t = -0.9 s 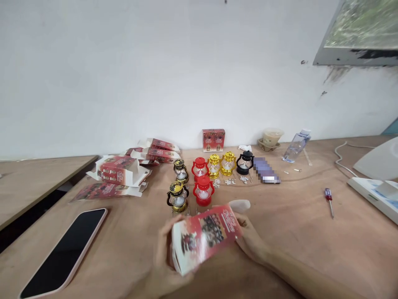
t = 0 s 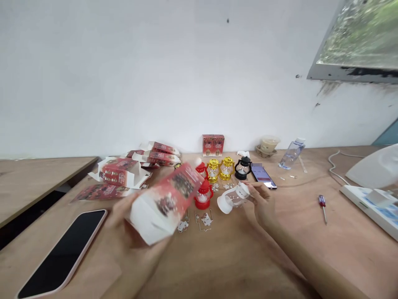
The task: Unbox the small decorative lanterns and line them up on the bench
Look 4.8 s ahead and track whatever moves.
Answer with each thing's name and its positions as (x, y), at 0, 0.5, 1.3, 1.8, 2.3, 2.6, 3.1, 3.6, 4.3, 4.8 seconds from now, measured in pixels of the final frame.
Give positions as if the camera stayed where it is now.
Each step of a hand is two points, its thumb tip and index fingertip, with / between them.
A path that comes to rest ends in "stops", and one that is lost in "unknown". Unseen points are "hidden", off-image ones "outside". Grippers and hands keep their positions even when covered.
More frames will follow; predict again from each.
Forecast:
red Christmas lantern box: (167, 202) (158, 133) (187, 147) (179, 144) (180, 142) (183, 143) (182, 145) (181, 157) (182, 154) (185, 154)
white mini lantern: (234, 198) (222, 194) (216, 197) stops
left hand: (178, 222)/(135, 195) (172, 149)/(155, 114) (186, 152)/(189, 132) (181, 150)/(181, 125) (183, 148)/(185, 125) (184, 150)/(181, 122) (187, 155)/(181, 129) (189, 169)/(184, 143) (189, 166)/(187, 141) (199, 168)/(179, 148)
right hand: (249, 185)/(248, 187) (224, 181)/(225, 183) (192, 153)/(207, 140) (198, 160)/(192, 152) (197, 152)/(194, 150) (202, 147)/(194, 141) (215, 142)/(200, 139) (204, 149)/(201, 127) (197, 159)/(187, 155) (193, 163)/(198, 141)

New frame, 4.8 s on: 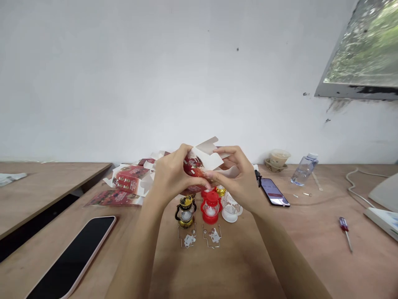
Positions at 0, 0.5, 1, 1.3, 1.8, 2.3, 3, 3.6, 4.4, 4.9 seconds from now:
red Christmas lantern box: (200, 164) (230, 141) (202, 143) (200, 145) (193, 153) (218, 164) (184, 146) (151, 171) (121, 194) (121, 194)
white mini lantern: (231, 208) (231, 208) (231, 208) (231, 208) (231, 208) (231, 208) (231, 208) (231, 208) (234, 208) (224, 172)
left hand: (212, 178)/(194, 158) (179, 161)/(170, 153) (208, 160)/(212, 167) (207, 164)/(207, 170) (195, 153)/(193, 153) (217, 171)/(212, 161) (174, 155)/(169, 156) (152, 156)/(143, 157) (189, 203)/(194, 185) (214, 199)/(215, 162)
right hand: (208, 172)/(213, 152) (255, 145)/(273, 135) (221, 157)/(223, 151) (218, 161)/(221, 156) (232, 149)/(216, 152) (215, 169)/(217, 162) (223, 155)/(224, 147) (225, 170)/(222, 163) (238, 216)/(228, 204) (228, 181)/(235, 164)

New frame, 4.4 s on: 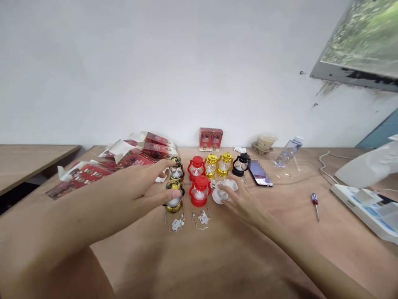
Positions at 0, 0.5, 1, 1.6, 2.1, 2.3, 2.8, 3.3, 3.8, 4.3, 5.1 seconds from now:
white mini lantern: (224, 192) (220, 155) (196, 151) (202, 156) (204, 174) (202, 179) (184, 169) (166, 167) (184, 165) (217, 173) (214, 165)
bent wire lantern handle: hidden (247, 131) hidden hidden hidden hidden (222, 177) (226, 201) (231, 224) stops
left hand: (175, 193)/(181, 170) (206, 187)/(206, 143) (188, 167)/(179, 158) (192, 170)/(183, 157) (183, 185)/(188, 171) (180, 189)/(184, 179) (171, 179)/(174, 166) (160, 174)/(153, 162) (182, 181)/(168, 163) (213, 186)/(196, 160) (217, 172)/(214, 151)
right hand: (227, 199)/(218, 188) (222, 166)/(231, 146) (224, 145)/(220, 152) (225, 147)/(230, 163) (215, 164)/(218, 172) (217, 169)/(211, 171) (215, 161)/(206, 165) (237, 184)/(240, 190) (219, 204)/(221, 203) (211, 192)/(205, 163) (231, 163)/(224, 163)

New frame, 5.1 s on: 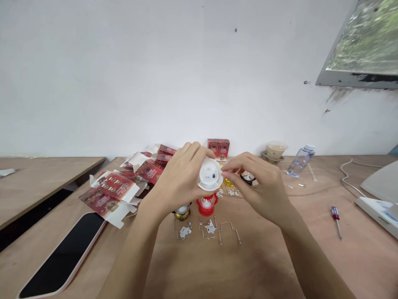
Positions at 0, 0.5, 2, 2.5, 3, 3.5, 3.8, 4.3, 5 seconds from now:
white mini lantern: (210, 174) (211, 183) hidden (150, 212) (222, 195) (247, 203) (246, 201) (244, 202) (241, 205)
small white battery cover: (210, 173) hidden hidden (147, 196) (194, 198) (229, 200) (246, 201) (244, 202) (241, 203)
left hand: (217, 181)/(213, 162) (209, 179)/(209, 175) unknown
right hand: (227, 172)/(222, 173) (216, 179)/(217, 186) (235, 201)/(232, 203) (238, 230)/(233, 234) (214, 234)/(228, 191) (236, 207)/(241, 196) (235, 208)/(242, 198) (229, 211)/(238, 200) (230, 214)/(236, 201)

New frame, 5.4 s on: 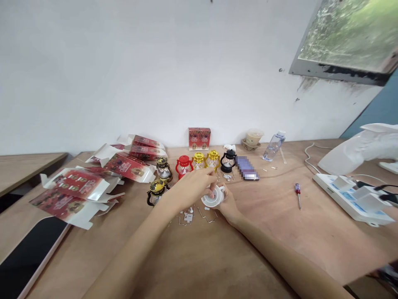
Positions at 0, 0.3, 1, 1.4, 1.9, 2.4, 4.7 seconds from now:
white mini lantern: (213, 196) (211, 197) (222, 185) (226, 181) (223, 187) (223, 188) (224, 183)
small white battery cover: (214, 186) (210, 183) (203, 176) (211, 216) stops
left hand: (211, 190)/(210, 194) (207, 192)/(206, 195) (207, 180)/(202, 180) (210, 211)/(210, 209) (215, 185)/(213, 187) (217, 189)/(214, 191) (216, 183)/(215, 184)
right hand: (208, 204)/(216, 192) (207, 203)/(217, 193) (218, 193)/(223, 182) (221, 192)/(227, 178) (217, 194)/(223, 183) (216, 196)/(222, 185) (224, 193)/(222, 180)

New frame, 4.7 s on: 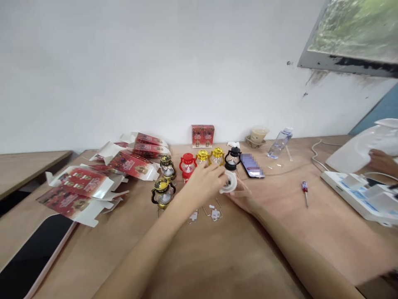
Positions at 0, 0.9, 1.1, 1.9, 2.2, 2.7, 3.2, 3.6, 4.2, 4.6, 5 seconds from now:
white mini lantern: (229, 182) (230, 179) (231, 179) (233, 180) (225, 176) (211, 183) stops
red Christmas lantern box: (197, 136) (197, 136) (197, 136) (197, 136) (197, 136) (197, 136) (197, 136) (196, 137) (206, 118) (196, 213) (194, 222)
left hand: (222, 182)/(221, 183) (220, 184)/(218, 184) (222, 190)/(223, 191) (215, 202)/(225, 201) (213, 215)/(224, 208) (225, 226)/(225, 218) (220, 221)/(226, 216) (235, 243)/(231, 246) (223, 252)/(234, 248) (175, 227)/(169, 198) (175, 217)/(171, 204)
right hand: (230, 192)/(227, 178) (236, 174)/(228, 172) (237, 173)/(230, 172) (241, 170)/(234, 171) (227, 172)/(228, 166) (213, 186)/(211, 173) (222, 139)/(220, 138) (199, 138)/(195, 125) (214, 125)/(221, 102) (225, 206)/(219, 188) (232, 200)/(218, 188)

